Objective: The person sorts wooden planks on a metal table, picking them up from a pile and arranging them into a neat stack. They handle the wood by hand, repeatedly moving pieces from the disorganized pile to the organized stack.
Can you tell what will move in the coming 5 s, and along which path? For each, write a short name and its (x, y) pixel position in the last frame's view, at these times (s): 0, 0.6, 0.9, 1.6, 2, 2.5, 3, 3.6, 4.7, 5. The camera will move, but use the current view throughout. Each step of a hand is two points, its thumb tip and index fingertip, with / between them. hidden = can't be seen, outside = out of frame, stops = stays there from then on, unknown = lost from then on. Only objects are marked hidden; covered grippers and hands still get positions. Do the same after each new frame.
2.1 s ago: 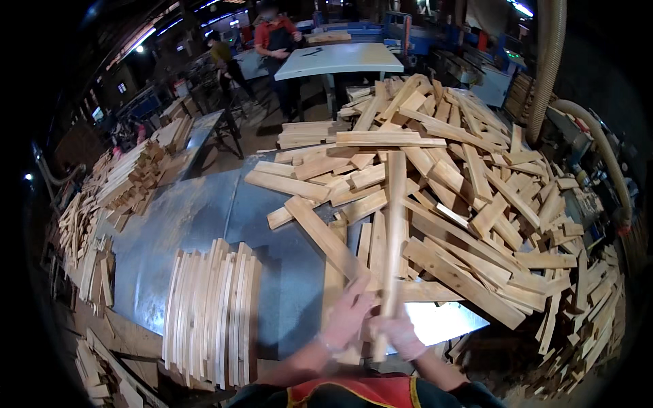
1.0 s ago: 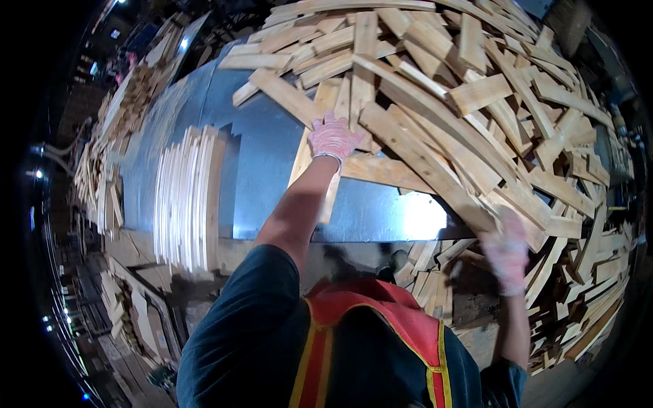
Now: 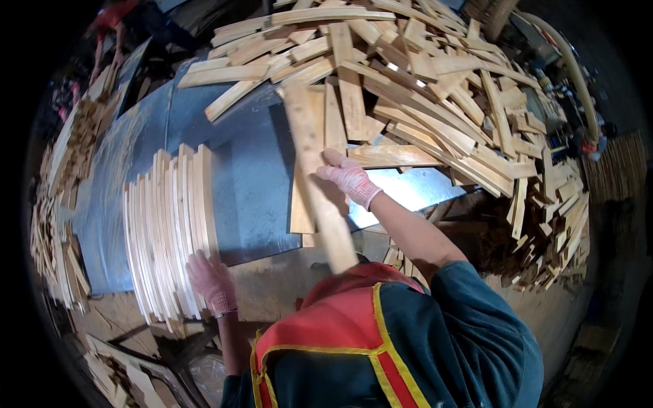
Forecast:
flat tan wooden plank: (206, 204) (208, 220) (208, 220) hidden hidden hidden hidden hidden hidden hidden
wooden plank with small knots: (318, 178) (279, 150) (282, 175) (216, 201) (211, 197) hidden hidden hidden hidden hidden
smooth wooden plank: (303, 199) (303, 199) (303, 199) (303, 199) (215, 189) (218, 210) (218, 210) (218, 210) hidden hidden
wooden plank with cracked tip: hidden (464, 100) (433, 66) (361, 133) (373, 152) (343, 156) (297, 177) (279, 167) (570, 195) (580, 202)
broad pale wooden plank: hidden hidden hidden hidden hidden (392, 58) (381, 52) (250, 195) (394, 128) (390, 125)
left hand: (220, 266)/(200, 251) (308, 213)/(274, 198) (285, 215)/(281, 207) (230, 265)/(213, 258) (239, 252)/(217, 234) (301, 218)/(286, 200) (276, 188)/(277, 184) (263, 232)/(258, 233) (402, 131)/(387, 126) (396, 126)/(387, 122)
right hand: (323, 169)/(330, 151) (446, 107)/(451, 100) (437, 88)/(446, 85) (343, 215)/(353, 194) (254, 274)/(254, 257) (364, 178)/(364, 155) (383, 75)/(375, 80) (313, 230)/(312, 204) (545, 234)/(545, 232) (567, 205)/(576, 205)

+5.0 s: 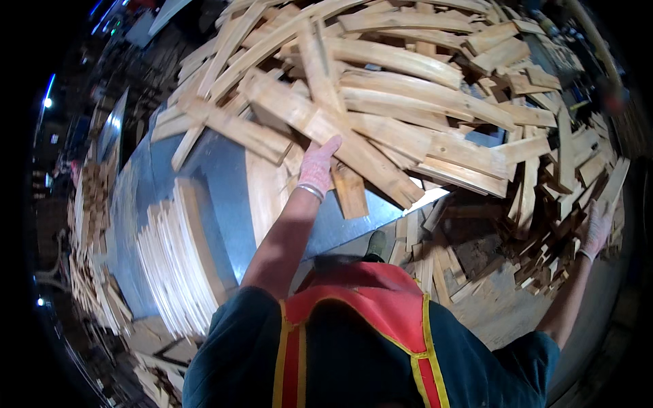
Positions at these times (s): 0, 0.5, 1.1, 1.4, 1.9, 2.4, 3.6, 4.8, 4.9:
broad pale wooden plank: (332, 138) (371, 139) (573, 223) (616, 235) (608, 229) (608, 229) (608, 229) hidden hidden
wooden plank with dark knot: (326, 97) (326, 97) (338, 118) (326, 115) (351, 143) (201, 255) hidden hidden hidden
wide light wooden plank: hidden hidden hidden hidden hidden (343, 118) (453, 200) (511, 160) (570, 198)
left hand: (338, 137)/(335, 131) (284, 204)/(290, 182) (324, 157)/(302, 140) (335, 158)/(329, 152) (364, 208)/(366, 188) (273, 275)/(269, 258) (378, 163)/(402, 135) (318, 108)/(302, 72) (325, 97)/(306, 67)
right hand: (593, 199)/(605, 197) (405, 221)/(353, 235) (532, 262)/(541, 241) (603, 248)/(605, 249) (392, 265)/(387, 238) (299, 107)/(304, 83) (480, 249)/(488, 206) (487, 232)/(495, 216) (543, 224)/(547, 217)

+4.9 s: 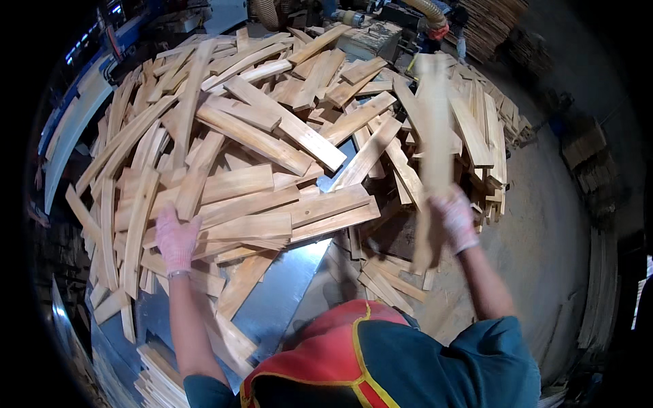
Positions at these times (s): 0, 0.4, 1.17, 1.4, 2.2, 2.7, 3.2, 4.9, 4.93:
wide light wooden plank: (435, 158) (444, 115) hidden hidden hidden hidden hidden hidden hidden
knotted plank with split end: (199, 175) (201, 193) (201, 348) (191, 337) (167, 114) stops
orange-tinted wooden plank: hidden hidden hidden hidden (210, 261) (203, 313) (167, 354) (180, 406) (181, 405)
left hand: (194, 223)/(169, 206) (206, 231)/(189, 226) (249, 406)/(254, 399) outside/(239, 399) (251, 366)/(245, 358) (251, 359)/(241, 348) (269, 388)/(240, 367) (241, 402)/(217, 403) (239, 403)/(217, 403)
right hand: (425, 197)/(426, 188) (427, 135)/(431, 113) (234, 385)/(226, 375) (232, 390)/(223, 377) (256, 249)/(250, 213) (314, 329)/(283, 308) (233, 368)/(217, 337) (199, 387)/(205, 376) (206, 395)/(209, 384)

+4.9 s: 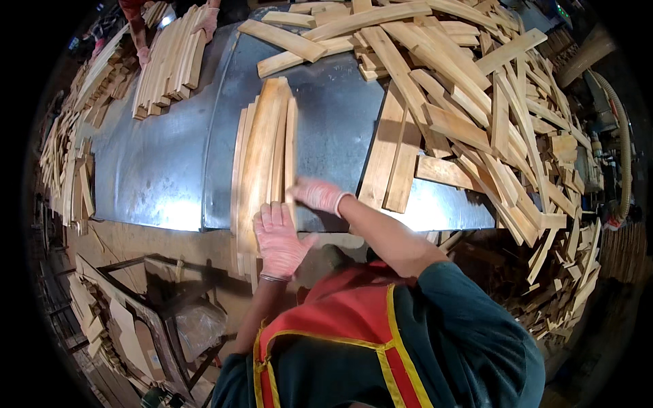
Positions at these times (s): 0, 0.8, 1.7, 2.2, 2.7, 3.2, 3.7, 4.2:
orange-tinted wooden plank: (260, 161) (278, 139) (261, 156) (211, 160) (169, 179) (169, 179) (169, 179) (167, 172)
narrow wooden plank: (291, 158) (301, 172) hidden hidden hidden hidden hidden hidden
light wooden plank: hidden (390, 29) (301, 179) (301, 179) hidden hidden hidden hidden
curved wooden plank: hidden hidden (396, 121) (293, 191) hidden hidden hidden hidden
bundle of wooden planks: (276, 168) (276, 168) (276, 168) (276, 168) (265, 183) (203, 141) (172, 151) (191, 174)
left hand: (307, 228)/(287, 203) (416, 194)/(383, 133) (274, 228)/(245, 208) (220, 222)/(205, 211) (207, 190)/(193, 191) (227, 135)/(208, 126) (182, 155)/(159, 129) (178, 202)/(165, 192)
right hand: (295, 186)/(301, 184) (405, 59)/(418, 23) (409, 146)/(415, 128) (373, 133)/(374, 124) (299, 166)/(311, 157) (261, 127)/(274, 110) (236, 132)/(246, 119) (228, 176)/(250, 160)

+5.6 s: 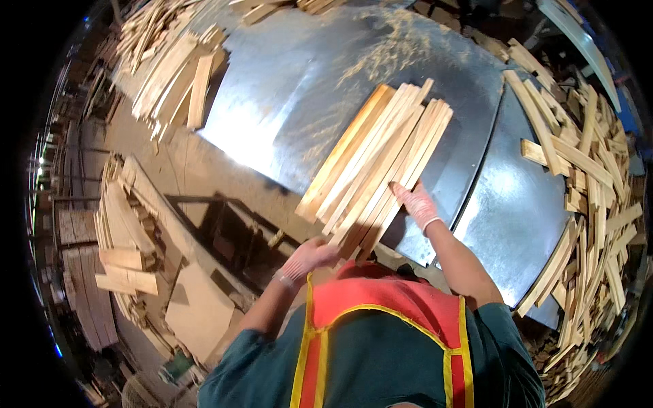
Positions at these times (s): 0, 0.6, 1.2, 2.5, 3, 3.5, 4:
orange-tinted wooden plank: (344, 153) (344, 153) (362, 130) (345, 181) stops
bundle of wooden planks: (383, 171) (397, 171) (389, 165) (414, 180) stops
pale curved wooden plank: (375, 178) (376, 152) (299, 125) stops
plain wooden plank: (547, 267) (547, 267) (547, 267) (545, 261) (462, 207) (406, 200) hidden
left hand: (337, 249)/(336, 254) (330, 232)/(334, 216) (329, 180)/(321, 162) (479, 274)/(490, 253) (452, 239)/(448, 226) (408, 249)/(410, 221) (502, 263)/(515, 245)
right hand: (389, 183)/(408, 176) (389, 186)/(413, 179) (385, 185)/(409, 179) (554, 253)/(555, 252) (564, 262)/(561, 238) unknown

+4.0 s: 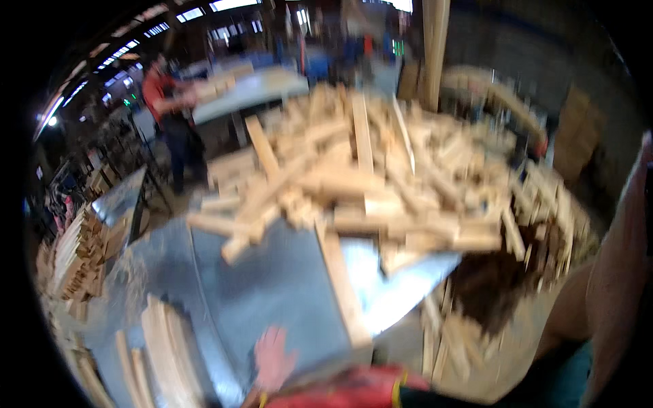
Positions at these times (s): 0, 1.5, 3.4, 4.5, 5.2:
bundle of wooden planks: (173, 352) (173, 352) (173, 352) (173, 352) (170, 381)
slim wooden plank: hidden (301, 302) (228, 328) (188, 376) hidden
golden wooden plank: (342, 286) (342, 286) (342, 286) (279, 331) (231, 357)
left hand: (296, 349)/(283, 329) outside/(171, 392) (252, 377)/(234, 377) (269, 375)/(251, 365) outside
right hand: (501, 244)/(525, 147) (335, 335)/(335, 334) (248, 376)/(253, 368) (326, 268)/(316, 251) (199, 368)/(210, 362)

